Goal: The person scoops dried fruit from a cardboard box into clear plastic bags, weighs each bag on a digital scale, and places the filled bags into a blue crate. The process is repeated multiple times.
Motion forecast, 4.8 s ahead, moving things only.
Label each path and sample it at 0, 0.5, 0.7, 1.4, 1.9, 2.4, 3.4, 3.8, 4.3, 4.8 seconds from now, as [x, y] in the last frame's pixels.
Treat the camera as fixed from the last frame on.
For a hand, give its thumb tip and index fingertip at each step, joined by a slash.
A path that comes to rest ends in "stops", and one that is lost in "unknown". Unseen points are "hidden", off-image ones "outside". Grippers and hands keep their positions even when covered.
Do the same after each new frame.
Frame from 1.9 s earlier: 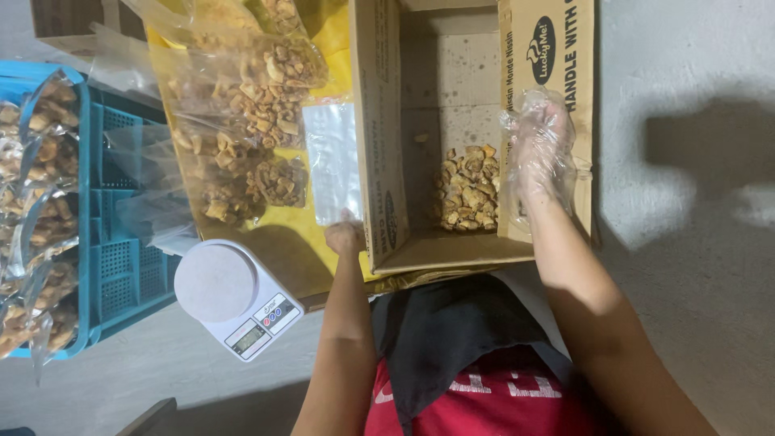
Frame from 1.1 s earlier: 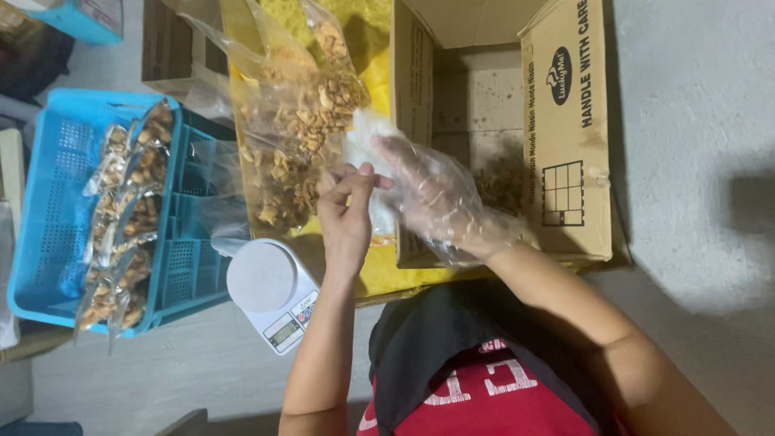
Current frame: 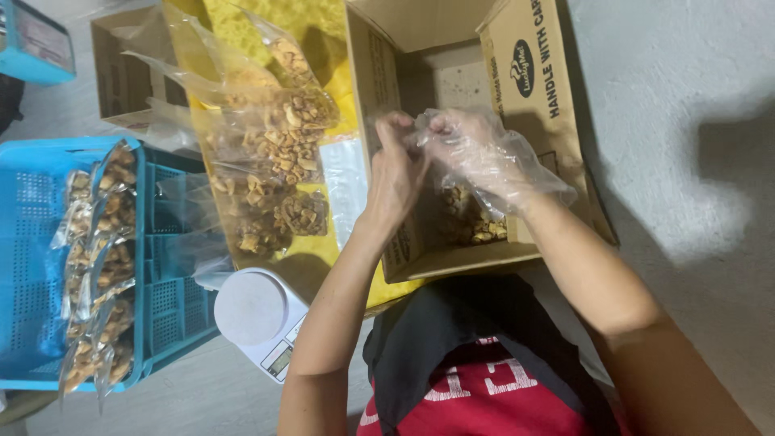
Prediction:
clear plastic bag: [424, 151] [434, 154] [442, 134] [417, 80] [419, 89] [421, 107] [433, 131] [454, 142] [459, 155] [444, 122]
handful of dried fruit: hidden hidden hidden hidden hidden hidden [463, 242] [474, 130] [470, 134] hidden
left hand: [424, 150]/[403, 123] [427, 141]/[418, 123] [412, 150]/[427, 136] [416, 116]/[414, 85] [419, 115]/[417, 92] [418, 124]/[415, 99] [421, 132]/[428, 94] [452, 147]/[444, 100] [456, 156]/[447, 104] [422, 124]/[419, 77]
right hand: [426, 148]/[424, 134] [441, 140]/[441, 141] [463, 104]/[473, 110] [430, 197]/[425, 172] [421, 235]/[418, 208] [462, 223]/[467, 201] [428, 240]/[424, 229] [488, 95]/[476, 97] [508, 104]/[497, 102] [519, 71]/[517, 79]

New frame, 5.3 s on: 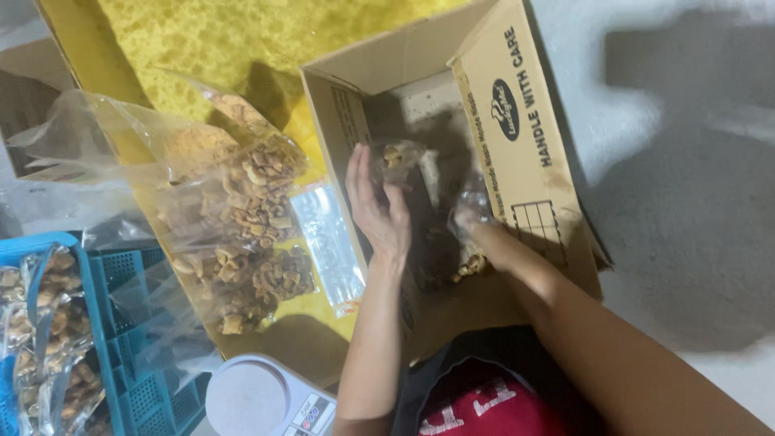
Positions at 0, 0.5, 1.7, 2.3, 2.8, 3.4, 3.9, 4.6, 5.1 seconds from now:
clear plastic bag: [400, 163] [405, 155] [408, 176] [414, 174] [424, 171] [421, 175] [400, 148] [412, 135] [414, 155]
handful of dried fruit: hidden hidden hidden hidden [462, 194] [432, 183] hidden hidden hidden
left hand: [385, 182]/[365, 146] [383, 202]/[365, 177] [399, 180]/[387, 131] [413, 180]/[400, 136] [435, 187]/[417, 140] [447, 189]/[410, 139] [398, 155]/[380, 115] [407, 156]/[390, 108] [425, 167]/[402, 112]
right hand: [447, 208]/[455, 204] [430, 177]/[436, 170] [450, 277]/[448, 264] [430, 273]/[421, 258] [461, 168]/[424, 166] [427, 168]/[428, 156] [474, 123]/[477, 121] [418, 247]/[418, 236] [440, 237]/[433, 220]

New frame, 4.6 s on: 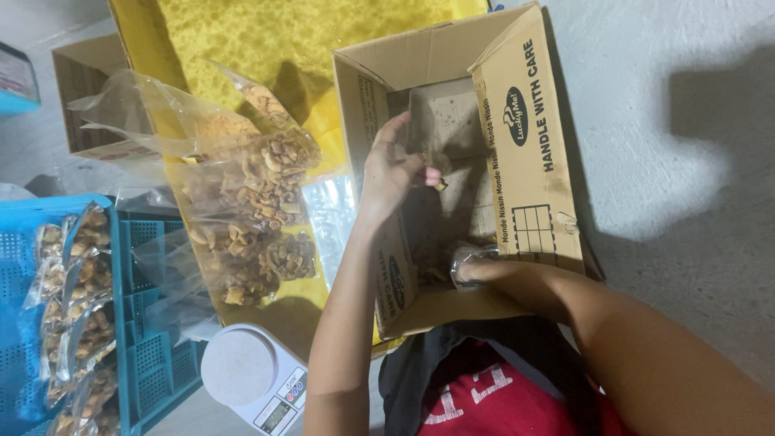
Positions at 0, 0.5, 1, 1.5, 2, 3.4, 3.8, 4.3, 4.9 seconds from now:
clear plastic bag: [426, 145] [427, 165] [435, 153] [463, 149] [420, 168] [262, 342] [262, 342] [264, 346] [263, 350]
handful of dried fruit: hidden [454, 240] [455, 133] hidden hidden hidden hidden hidden hidden
left hand: [417, 160]/[407, 115] [433, 173]/[418, 121] [457, 178]/[434, 121] [445, 165]/[453, 119] [373, 200]/[392, 141] outside/[228, 426] outside [272, 398]/[240, 381] [283, 392]/[250, 372]
right hand: [420, 253]/[421, 244] [438, 240]/[434, 226] [448, 153]/[446, 129] [540, 107]/[550, 70] [472, 152]/[435, 161] [273, 250]/[270, 241] [279, 245]/[278, 238] [282, 306]/[273, 299] [287, 297]/[275, 290]

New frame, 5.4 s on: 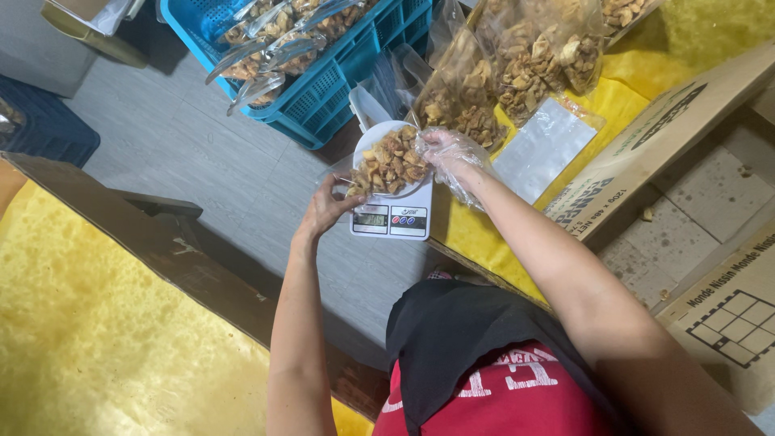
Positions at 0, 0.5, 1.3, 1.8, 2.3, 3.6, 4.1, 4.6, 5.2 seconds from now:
clear plastic bag: [386, 165] [380, 159] [380, 159] [380, 159] [382, 151] [428, 102] [420, 142] stops
clear plastic bag: [542, 150] [542, 150] [542, 150] [542, 150] [542, 150] [542, 150] [542, 150] [542, 150] [536, 118]
piece of dried fruit: [354, 190] [327, 200] [284, 195] [695, 160] hidden [614, 186] stops
left hand: [363, 200]/[347, 177] [327, 207]/[325, 193] [293, 209]/[279, 186] [292, 208]/[293, 201] [343, 186]/[340, 171] [397, 81]/[397, 80] [591, 139]/[620, 111] [439, 175]/[443, 184] [452, 181]/[454, 187]
right hand: [424, 156]/[419, 141] [441, 137]/[447, 128] [453, 113]/[438, 113] [708, 116]/[694, 142] [641, 213]/[645, 210] [635, 193]/[648, 184] [651, 155]/[611, 146] [703, 205]/[713, 198] [647, 205]/[656, 199]

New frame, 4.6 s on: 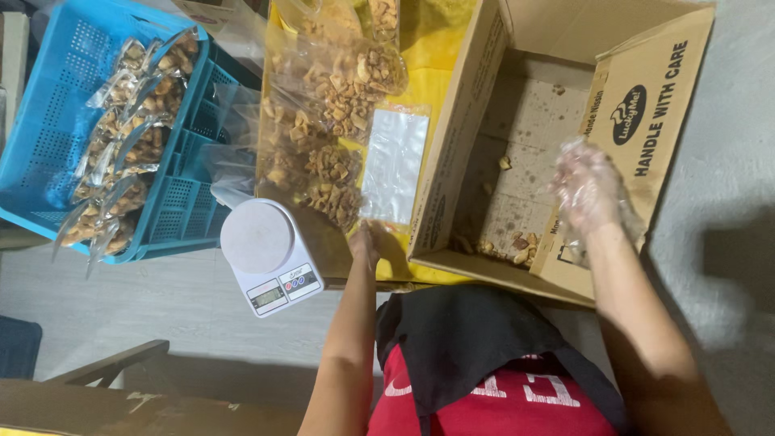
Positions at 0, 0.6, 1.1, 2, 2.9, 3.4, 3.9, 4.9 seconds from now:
clear plastic bag: [394, 166] [396, 162] [399, 167] [556, 109] [572, 145] [612, 127] [623, 19] [610, 0]
left hand: [365, 216]/[373, 221] [379, 214]/[383, 218] [376, 220]/[379, 228] [483, 45]/outside [504, 141]/[472, 101] [478, 153]/[501, 139] [501, 92]/[513, 43] [493, 109]/[518, 59]
right hand: [571, 156]/[577, 145] [533, 173]/[538, 163] [528, 177]/[531, 166] [553, 134]/[542, 99] [551, 118]/[564, 101] [554, 125]/[554, 127] [516, 145]/[516, 147] [494, 176]/[496, 176]

